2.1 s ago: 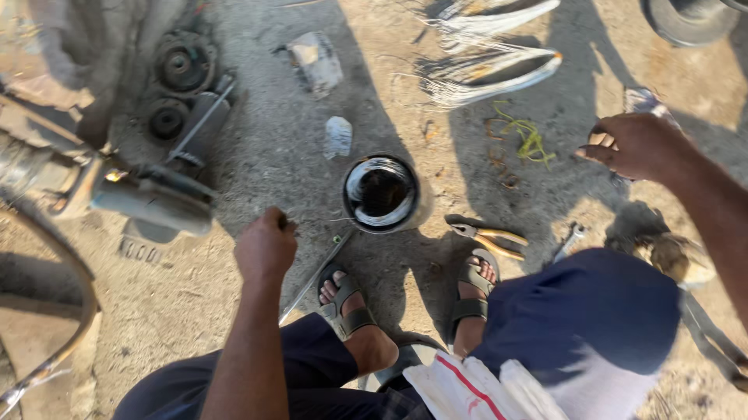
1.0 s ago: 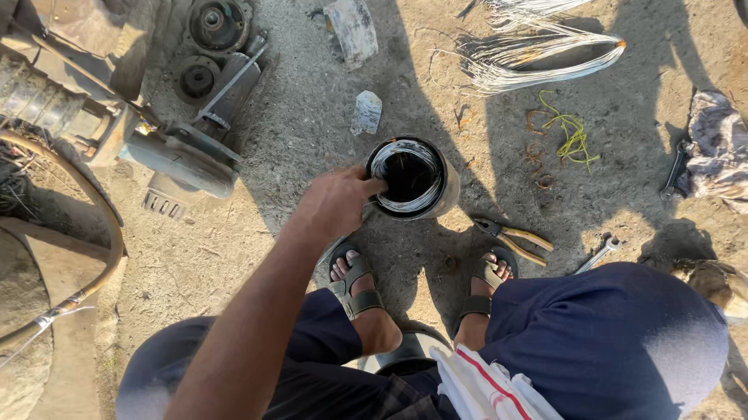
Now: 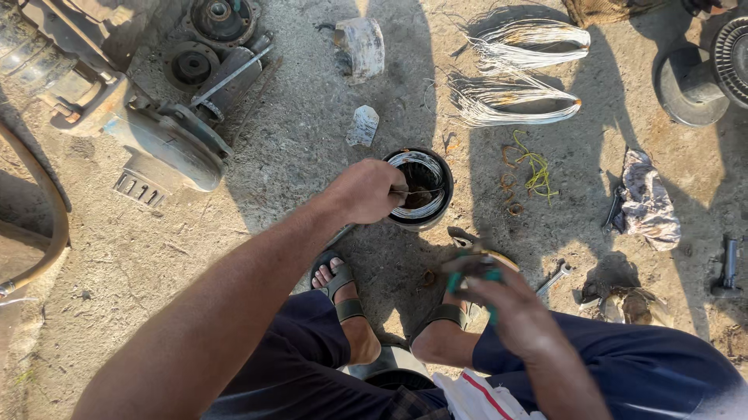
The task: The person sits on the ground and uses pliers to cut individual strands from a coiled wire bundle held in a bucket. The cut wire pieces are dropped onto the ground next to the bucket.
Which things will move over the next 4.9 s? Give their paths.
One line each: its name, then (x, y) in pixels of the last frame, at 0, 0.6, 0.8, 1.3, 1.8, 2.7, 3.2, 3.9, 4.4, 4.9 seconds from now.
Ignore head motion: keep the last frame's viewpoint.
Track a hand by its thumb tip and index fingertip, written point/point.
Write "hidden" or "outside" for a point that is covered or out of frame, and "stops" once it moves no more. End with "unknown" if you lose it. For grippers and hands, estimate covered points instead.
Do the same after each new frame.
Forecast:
green-handled cutting pliers: (473, 278) (412, 230) (424, 238) (475, 237) (455, 223) (509, 183) (514, 175) (481, 215) (480, 226) (482, 209)
round coil of white wire: (416, 186) (416, 186) (416, 186) (416, 186) (416, 186) (468, 163) (460, 173) (457, 169) (459, 166) (466, 165)
left hand: (396, 204)/(400, 199) (390, 209)/(399, 205) (381, 173)/(385, 175) (401, 202)/(401, 184) (411, 203)/(407, 197) (477, 198)/(469, 179) (466, 176)/(447, 172) (470, 189)/(455, 157) (462, 184)/(454, 168) (463, 196)/(459, 172)
right hand: (490, 281)/(471, 271) (401, 241)/(404, 238) (411, 245)/(422, 247) (470, 230)/(470, 225) (443, 227)/(449, 224) (491, 189)/(490, 199) (502, 177)/(496, 192) (478, 231)/(478, 222) (477, 243)/(472, 238) (487, 224)/(485, 222)

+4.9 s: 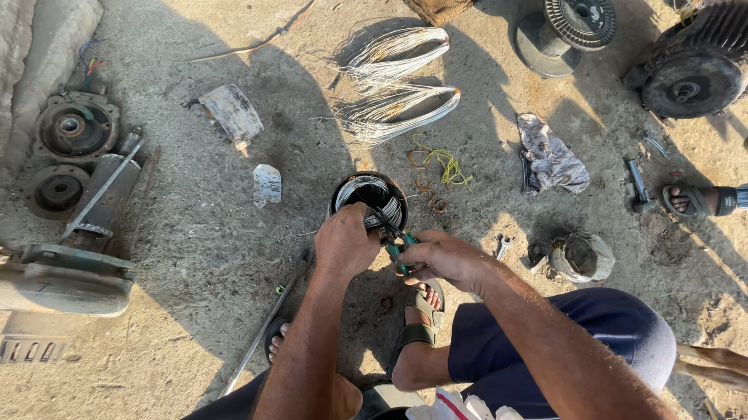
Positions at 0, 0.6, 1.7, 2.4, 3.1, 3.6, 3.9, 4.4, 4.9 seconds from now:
green-handled cutting pliers: (394, 241) (400, 249) (387, 251) (385, 244) (371, 257) (373, 262) (379, 254) (381, 253) (389, 242)
round coil of white wire: (367, 205) (370, 211) (356, 216) stops
left hand: (373, 236)/(363, 214) (373, 223)/(365, 221) (376, 233)/(351, 229) (369, 223)/(355, 228) (369, 228)/(350, 224) (378, 227)/(350, 227) (374, 230)/(351, 233) (355, 220)/(351, 221) (361, 222)/(357, 220)
right hand: (403, 255)/(403, 251) (409, 252)/(410, 262) (392, 279)/(382, 266) (380, 255)/(383, 271) (373, 261)/(373, 273) (369, 289)/(366, 296) (376, 281)/(375, 286) (380, 276)/(374, 284) (385, 248)/(391, 267)

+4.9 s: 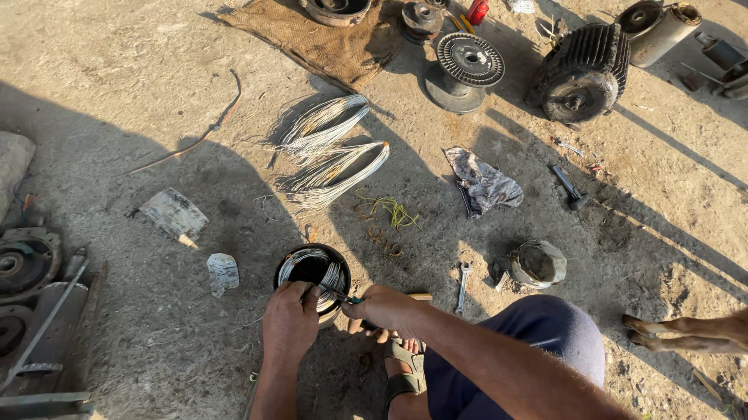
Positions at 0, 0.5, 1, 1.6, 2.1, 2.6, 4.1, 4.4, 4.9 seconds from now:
green-handled cutting pliers: (347, 300) (350, 306) (355, 305) (351, 289) (344, 293) (350, 289) (375, 297) (379, 272) (368, 245)
left hand: (314, 288)/(311, 286) (317, 285)/(314, 284) (319, 283)/(318, 282) (318, 283)/(317, 279) (320, 284)/(318, 280) (324, 286)/(322, 282) (340, 291)/(320, 286) (336, 286)/(325, 281) (325, 278)/(315, 276)
right hand: (344, 308)/(355, 324) (340, 306)/(355, 324) (342, 312)/(350, 328) (342, 301)/(361, 315) (335, 297)/(357, 314) (341, 299)/(356, 311) (369, 305)/(379, 307) (353, 288)/(373, 283) (340, 262)/(364, 258)

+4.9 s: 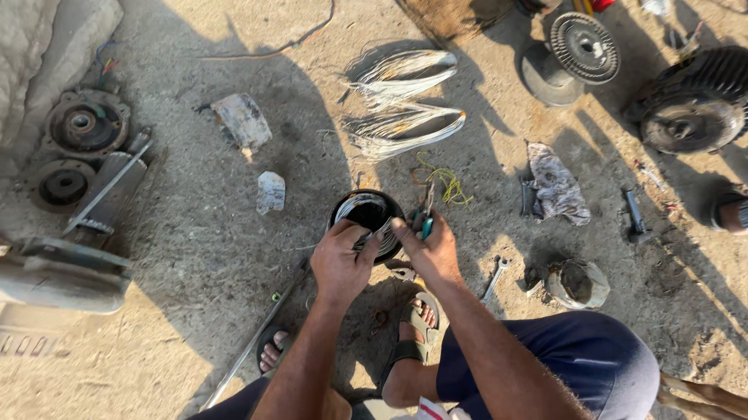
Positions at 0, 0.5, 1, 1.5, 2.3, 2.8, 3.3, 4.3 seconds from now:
green-handled cutting pliers: (427, 217) (413, 217) (430, 178) (421, 218) (457, 188) (416, 190) (411, 278) (399, 261)
left hand: (377, 238)/(367, 233) (372, 240)/(363, 243) (360, 253)/(359, 254) (374, 251)/(361, 256) (366, 245)/(361, 246) (383, 259)/(368, 243) (371, 246)/(365, 237) (376, 242)/(366, 245)
right hand: (394, 226)/(416, 229) (376, 237)/(414, 212) (410, 178)/(419, 182) (379, 237)/(423, 218) (430, 191)/(454, 194) (389, 200)/(420, 192) (405, 291)/(398, 286) (404, 282)/(400, 281)

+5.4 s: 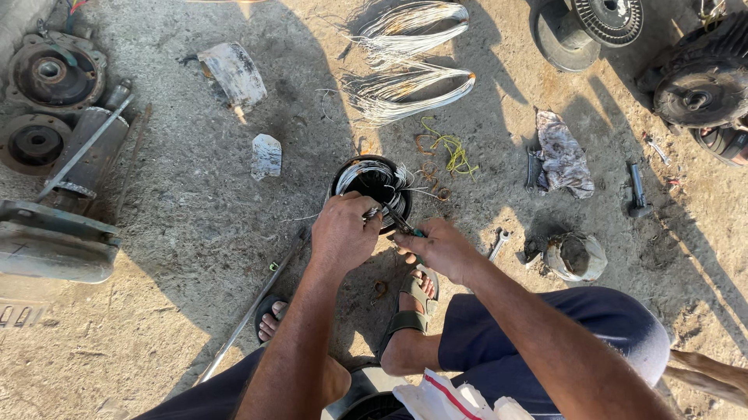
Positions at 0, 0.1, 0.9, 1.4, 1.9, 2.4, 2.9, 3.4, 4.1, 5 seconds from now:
green-handled cutting pliers: (406, 228) (408, 228) (430, 224) (428, 196) (433, 169) (472, 163) (440, 210) (440, 193) (469, 186) (413, 234)
round coil of white wire: (370, 194) (371, 191) (368, 194) (378, 193) (382, 201) (401, 197) (384, 191) (373, 198) stops
left hand: (377, 218)/(378, 211) (378, 218)/(377, 211) (382, 235)/(367, 208) (385, 234)/(375, 210) (385, 226)/(372, 224) (387, 213)/(378, 210) (378, 216)/(372, 210) (383, 222)/(379, 215) (390, 231)/(379, 217) (370, 229)/(376, 213)
right hand: (397, 239)/(407, 255) (397, 241)/(407, 254) (406, 236)/(423, 232) (389, 217)/(432, 185) (416, 181)/(438, 168) (445, 175)/(467, 169) (408, 223)/(431, 206) (406, 206)/(430, 191) (447, 192)/(445, 194) (401, 235)/(407, 245)

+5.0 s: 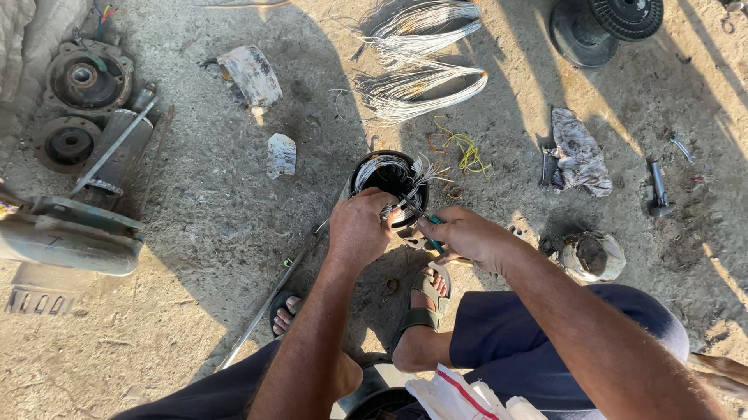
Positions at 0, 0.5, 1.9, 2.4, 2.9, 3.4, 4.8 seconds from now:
green-handled cutting pliers: (429, 224) (425, 222) (438, 199) (456, 168) (482, 156) (418, 245) (429, 231)
left hand: (387, 218)/(392, 202) (393, 213)/(396, 205) (394, 223)/(383, 215) (389, 228)/(382, 213) (393, 226)/(382, 205) (379, 220)/(382, 206) (388, 227)/(388, 211)
right hand: (417, 224)/(422, 235) (413, 228)/(421, 249) (394, 212)/(429, 190) (420, 175)/(451, 166) (446, 170)/(462, 179) (420, 265)/(406, 257) (427, 243)/(425, 248)

